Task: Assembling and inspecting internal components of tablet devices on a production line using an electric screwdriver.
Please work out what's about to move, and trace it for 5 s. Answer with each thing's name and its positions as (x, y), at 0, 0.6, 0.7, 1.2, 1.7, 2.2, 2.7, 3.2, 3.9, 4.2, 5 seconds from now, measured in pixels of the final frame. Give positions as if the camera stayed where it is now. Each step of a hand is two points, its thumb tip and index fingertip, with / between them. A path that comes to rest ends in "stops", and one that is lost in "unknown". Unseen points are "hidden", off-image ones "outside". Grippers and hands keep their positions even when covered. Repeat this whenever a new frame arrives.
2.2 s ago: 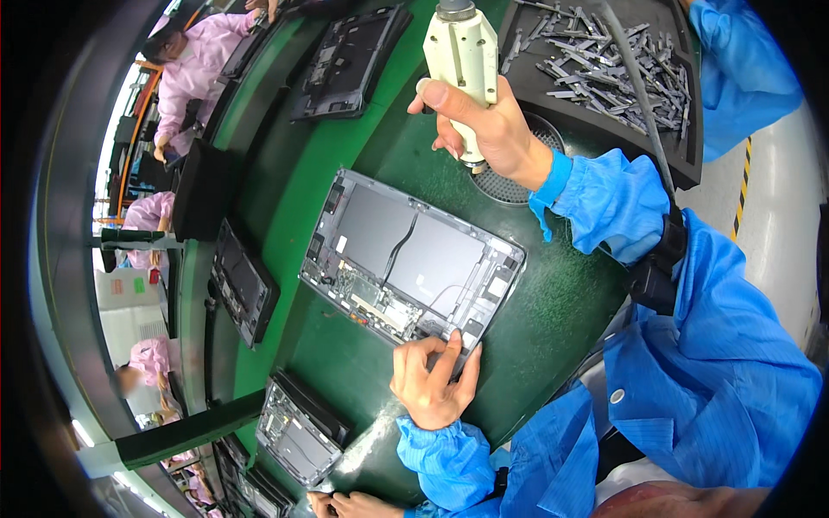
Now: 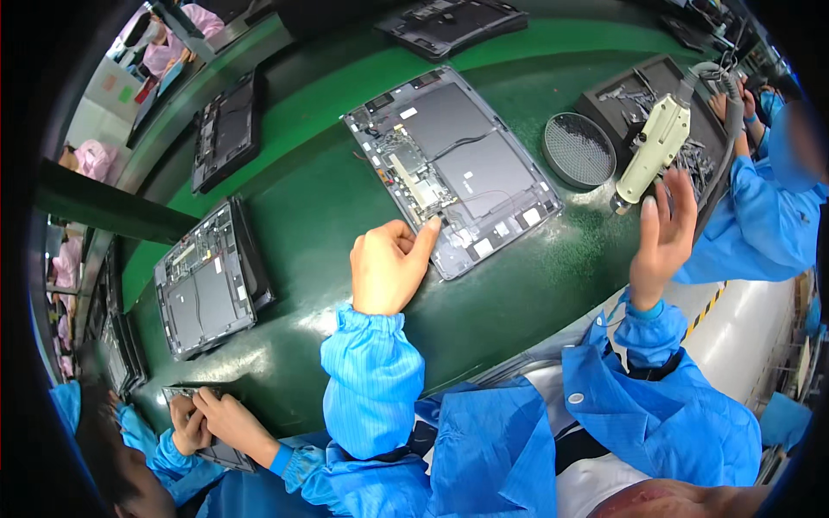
cream electric screwdriver: (654, 146) (650, 110) (644, 83) (615, 79) (640, 83) (561, 167) (543, 183) (612, 155) (655, 143) stops
open gray tablet chassis: (449, 171) (449, 171) (449, 171) (449, 171) (449, 171) (449, 171) (449, 171) (449, 171) (447, 171) (470, 172) (403, 97)
open gray tablet chassis: (453, 23) (453, 23) (453, 23) (453, 23) (453, 23) (453, 23) (453, 23) (453, 23) (453, 23) (453, 23) (312, 37)
left hand: (430, 224)/(412, 252) (423, 233)/(405, 263) (423, 232)/(405, 263) (418, 235)/(402, 265) (432, 239)/(415, 266) (445, 230)/(427, 256) (449, 231)/(432, 256) (445, 229)/(428, 256) (431, 238)/(414, 264) (345, 117)/(332, 140) (263, 76)/(276, 75)
right hand: (643, 193)/(657, 172) (608, 115)/(594, 108) (595, 79)/(589, 87) (571, 69)/(567, 83) (593, 70)/(585, 78) (505, 201)/(479, 189) (495, 210)/(477, 197) (571, 155)/(537, 145) (539, 213)/(541, 188) (525, 232)/(523, 233) (448, 101)/(437, 134)

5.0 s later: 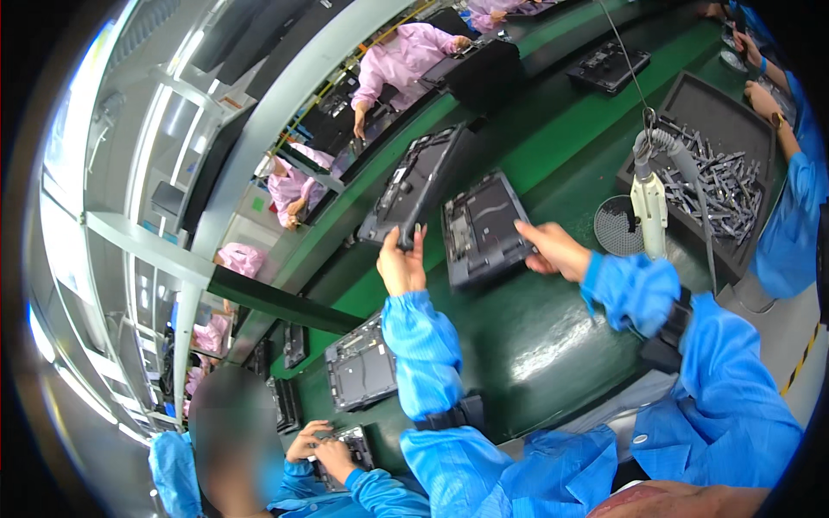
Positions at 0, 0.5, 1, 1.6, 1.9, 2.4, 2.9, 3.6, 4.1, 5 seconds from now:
cream electric screwdriver: (649, 210) (649, 210) (649, 210) (649, 210) (649, 210) (649, 210) (649, 210) (649, 210) (640, 217) (644, 158)
open gray tablet chassis: (486, 231) (423, 228) stops
open gray tablet chassis: (414, 185) (501, 265) (522, 276) stops
left hand: (391, 229)/(399, 224) (537, 339)/(538, 331) (492, 311)/(486, 318) (511, 323)/(513, 319) (509, 322)/(509, 317) unknown
right hand: (517, 224)/(520, 246) (519, 247)/(512, 228) (533, 274)/(526, 259) (550, 324)/(547, 311) (565, 331)/(566, 322) (572, 321)/(575, 314) (555, 294)/(562, 288) (552, 336)/(552, 330) (629, 250)/(651, 219) (628, 142)/(615, 162)

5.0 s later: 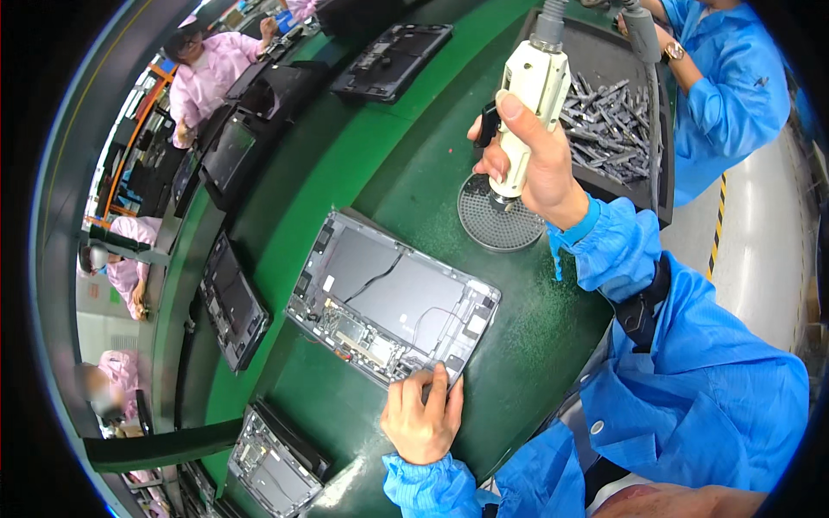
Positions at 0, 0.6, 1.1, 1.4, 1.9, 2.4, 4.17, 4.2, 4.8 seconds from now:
cream electric screwdriver: (528, 110) (511, 123) (509, 128) (504, 121) (526, 145) (440, 304) (500, 128) (501, 127) (537, 125)
left hand: (451, 384)/(442, 370) (450, 389)/(440, 371) (449, 387)/(440, 372) (449, 381)/(440, 368) (457, 377)/(447, 367) (461, 373)/(445, 361) (397, 381)/(393, 376) (396, 380)/(392, 376) (416, 364)/(349, 352)
right hand: (503, 92)/(481, 126) (475, 121)/(474, 148) (468, 125)/(470, 149) (467, 122)/(467, 145) (504, 131)/(472, 167) (432, 297)/(407, 319) (462, 126)/(460, 141) (462, 125)/(460, 141) (521, 100)/(486, 125)

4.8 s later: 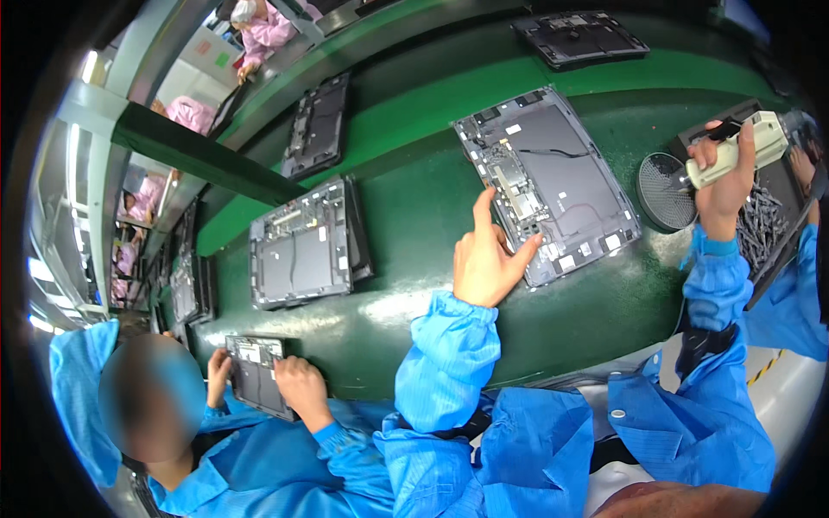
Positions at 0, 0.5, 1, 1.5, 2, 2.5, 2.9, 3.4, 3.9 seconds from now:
cream electric screwdriver: (738, 146) (626, 189) (609, 230) (721, 191) stops
open gray tablet chassis: (545, 185) (545, 185) (545, 185) (539, 176) (508, 174) (433, 74) (460, 47) stops
open gray tablet chassis: (579, 38) (579, 38) (579, 38) (579, 38) (579, 38) (579, 38) (579, 38) (536, 34) (578, 112)
left hand: (530, 240)/(479, 190) (539, 239)/(483, 183) (535, 239)/(475, 180) (556, 251)/(485, 177) (519, 230)/(447, 183) (454, 196)/(416, 184) (501, 145)/(491, 145) (487, 78)/(489, 66) (583, 193)/(591, 163)
right hand: (737, 126)/(709, 121) (624, 190)/(563, 200) (586, 267)/(550, 234) (711, 209)/(715, 198) (581, 240)/(581, 194) (478, 121)/(484, 85) (556, 202)/(553, 163) (558, 191)/(558, 160) (615, 123)/(616, 119)

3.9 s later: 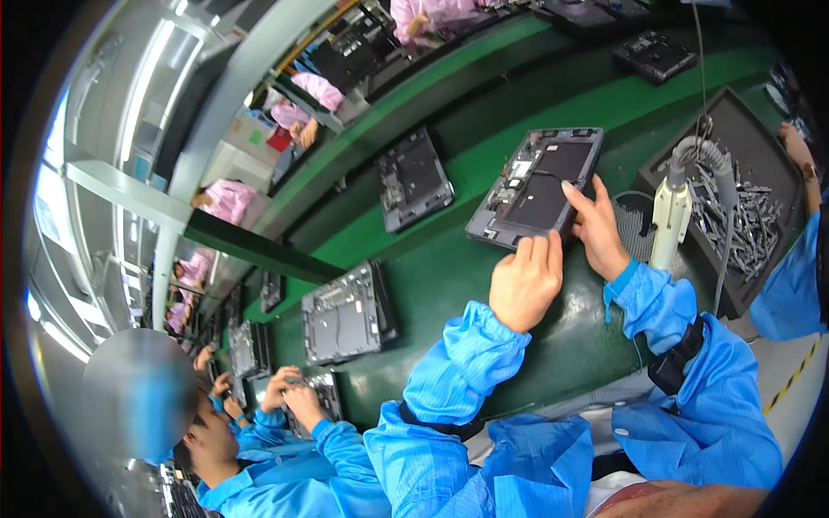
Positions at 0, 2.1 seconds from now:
open gray tablet chassis: (538, 186) (519, 256)
left hand: (547, 256)/(547, 231) (541, 335)/(527, 319)
right hand: (569, 188)/(587, 175) (532, 313)/(534, 308)

